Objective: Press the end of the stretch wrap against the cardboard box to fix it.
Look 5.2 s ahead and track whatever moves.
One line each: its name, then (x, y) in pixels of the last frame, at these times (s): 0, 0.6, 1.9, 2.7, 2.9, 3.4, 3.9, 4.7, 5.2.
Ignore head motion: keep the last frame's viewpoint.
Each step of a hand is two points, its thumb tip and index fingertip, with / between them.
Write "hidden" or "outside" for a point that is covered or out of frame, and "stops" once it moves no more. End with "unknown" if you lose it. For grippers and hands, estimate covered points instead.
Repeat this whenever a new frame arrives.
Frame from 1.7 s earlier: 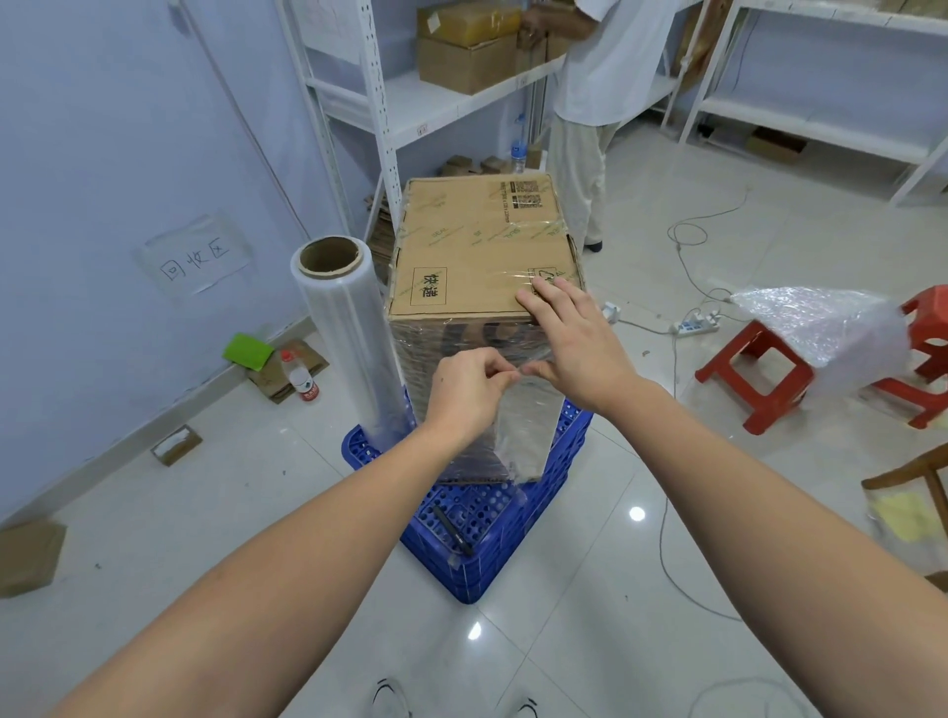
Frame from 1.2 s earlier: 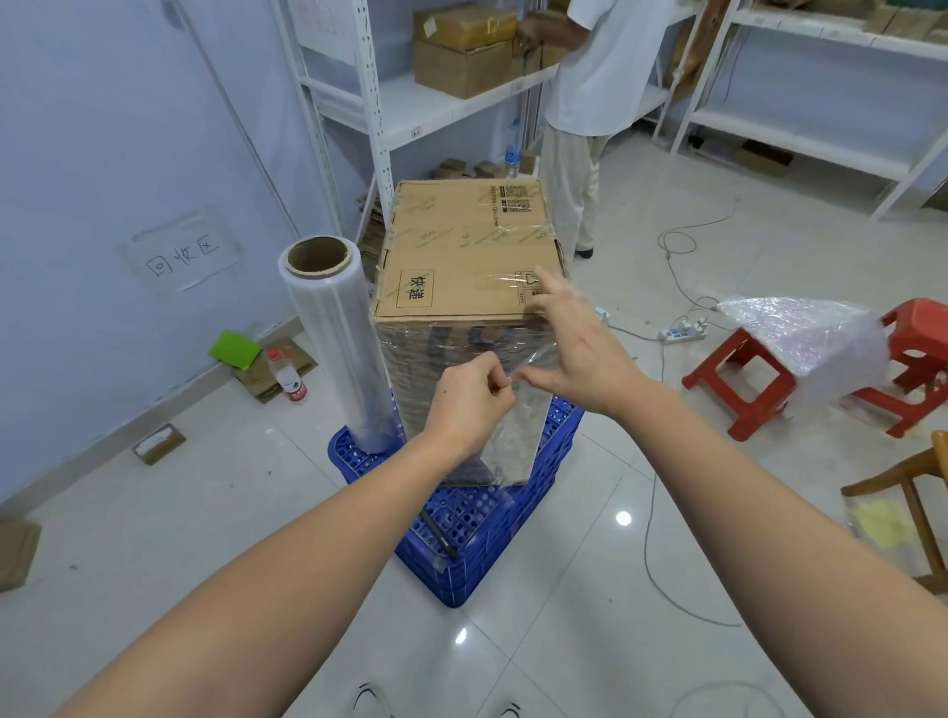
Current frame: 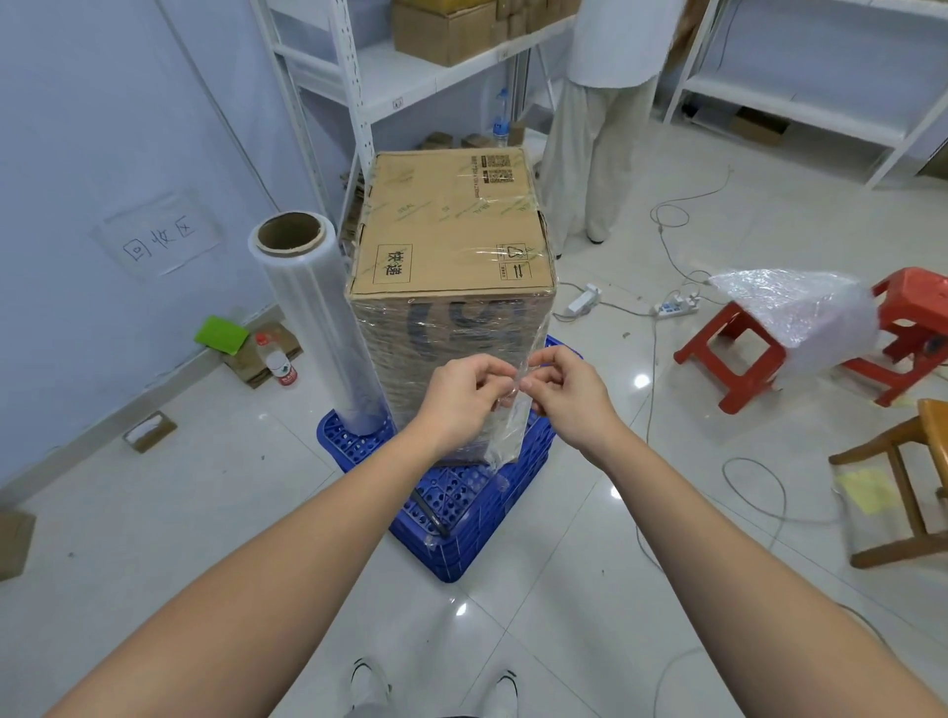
loose end of clear stretch wrap: (512, 413) (514, 413) (516, 415) (508, 417) (507, 417) (506, 411) (508, 407) (521, 393) (519, 392)
left hand: (505, 379)/(512, 374) (508, 383)/(517, 379) (516, 400)/(519, 402) (493, 398)/(504, 411) (494, 398)/(501, 413) (493, 394)/(502, 405) (491, 393)/(500, 406) (521, 327)/(524, 339) (528, 341)/(520, 338)
right hand: (522, 379)/(527, 365) (512, 396)/(535, 384) (538, 377)/(530, 384) (509, 405)/(512, 389) (510, 404)/(511, 393) (495, 411)/(506, 398) (500, 408)/(499, 397) (567, 340)/(543, 328) (546, 313)/(510, 261)

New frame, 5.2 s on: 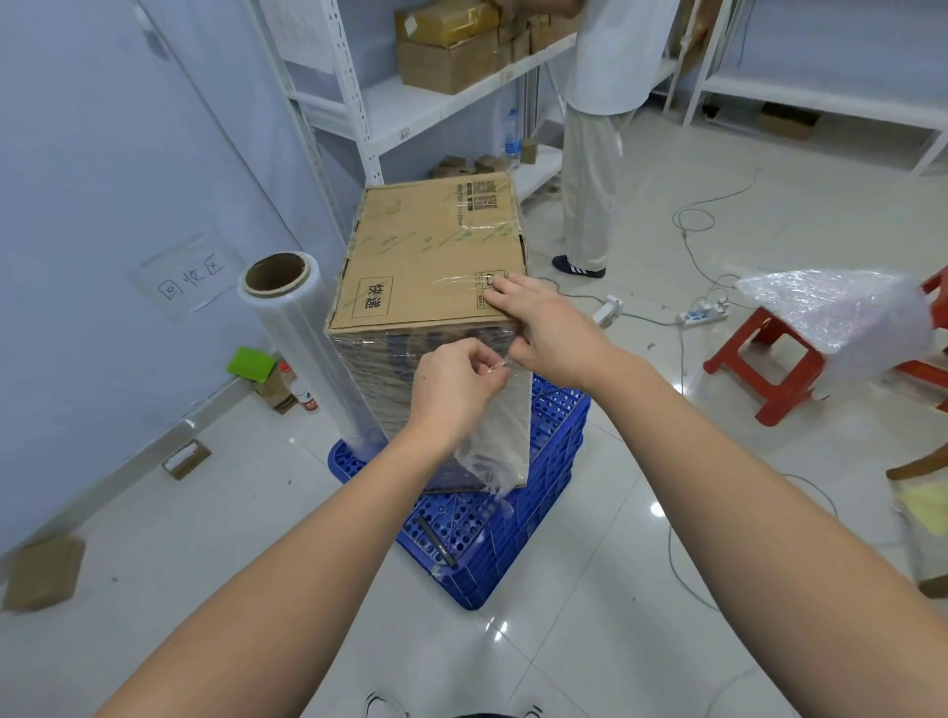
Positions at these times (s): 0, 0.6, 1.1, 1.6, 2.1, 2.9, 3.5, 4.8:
left hand: (507, 369)/(499, 367) (495, 365)/(474, 367) (492, 375)/(479, 380) (493, 381)/(483, 391) (495, 373)/(482, 381) (491, 379)/(482, 370) (518, 381)/(495, 369) (448, 367)/(444, 354)
right hand: (525, 340)/(486, 289) (523, 347)/(497, 285) (521, 352)/(493, 287) (521, 357)/(488, 290) (527, 356)/(490, 288) (528, 355)/(495, 286) (498, 361)/(492, 286) (509, 358)/(495, 285)

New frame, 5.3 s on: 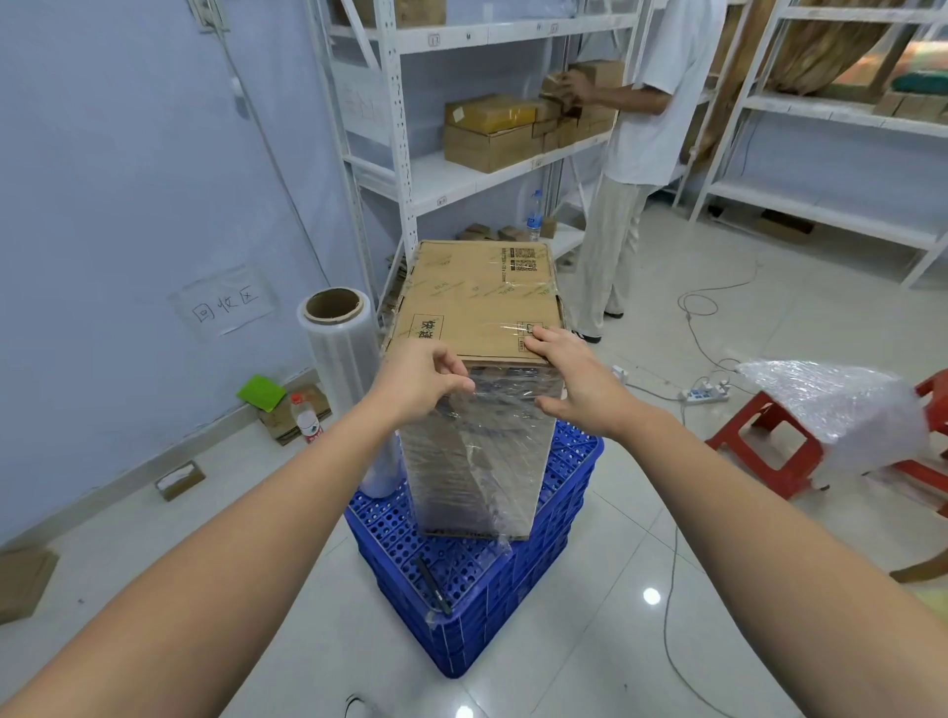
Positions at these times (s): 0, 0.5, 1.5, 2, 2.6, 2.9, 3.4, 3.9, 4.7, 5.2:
loose end of clear stretch wrap: (499, 453) (491, 450) (467, 451) (467, 452) (476, 456) (480, 453) (483, 463) (484, 470) (490, 482) (489, 480)
left hand: (474, 387)/(463, 383) (462, 368)/(454, 369) (441, 363)/(424, 352) (422, 451)/(409, 441) (473, 459)/(457, 469) (485, 479)/(472, 470) (475, 486)/(467, 492) (498, 528)/(507, 528) (503, 566)/(523, 561) (494, 567)/(513, 560)
right hand: (535, 399)/(530, 334) (533, 396)/(527, 336) (436, 381)/(459, 331) stops

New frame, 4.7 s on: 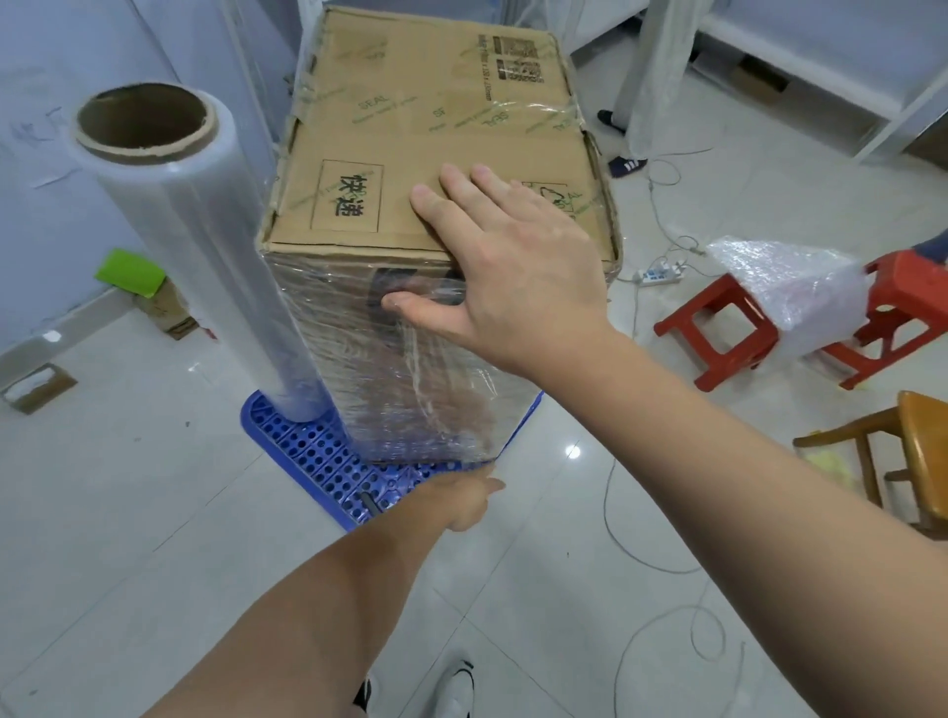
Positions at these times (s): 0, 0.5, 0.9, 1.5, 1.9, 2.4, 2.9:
loose end of clear stretch wrap: (452, 400) (451, 399) (452, 398) (452, 398) (449, 394) (447, 410) (452, 426)
left hand: (471, 498)/(493, 487) (461, 502)/(483, 488) (423, 474)/(426, 467) (455, 473)/(457, 464) (427, 419)/(436, 421) (421, 368)/(441, 354) (432, 306)/(448, 305)
right hand: (396, 285)/(433, 182) (391, 288)/(428, 184) (386, 288)/(426, 187) (384, 306)/(420, 188) (397, 273)/(422, 183) (424, 218)/(420, 196) (435, 214)/(424, 189)

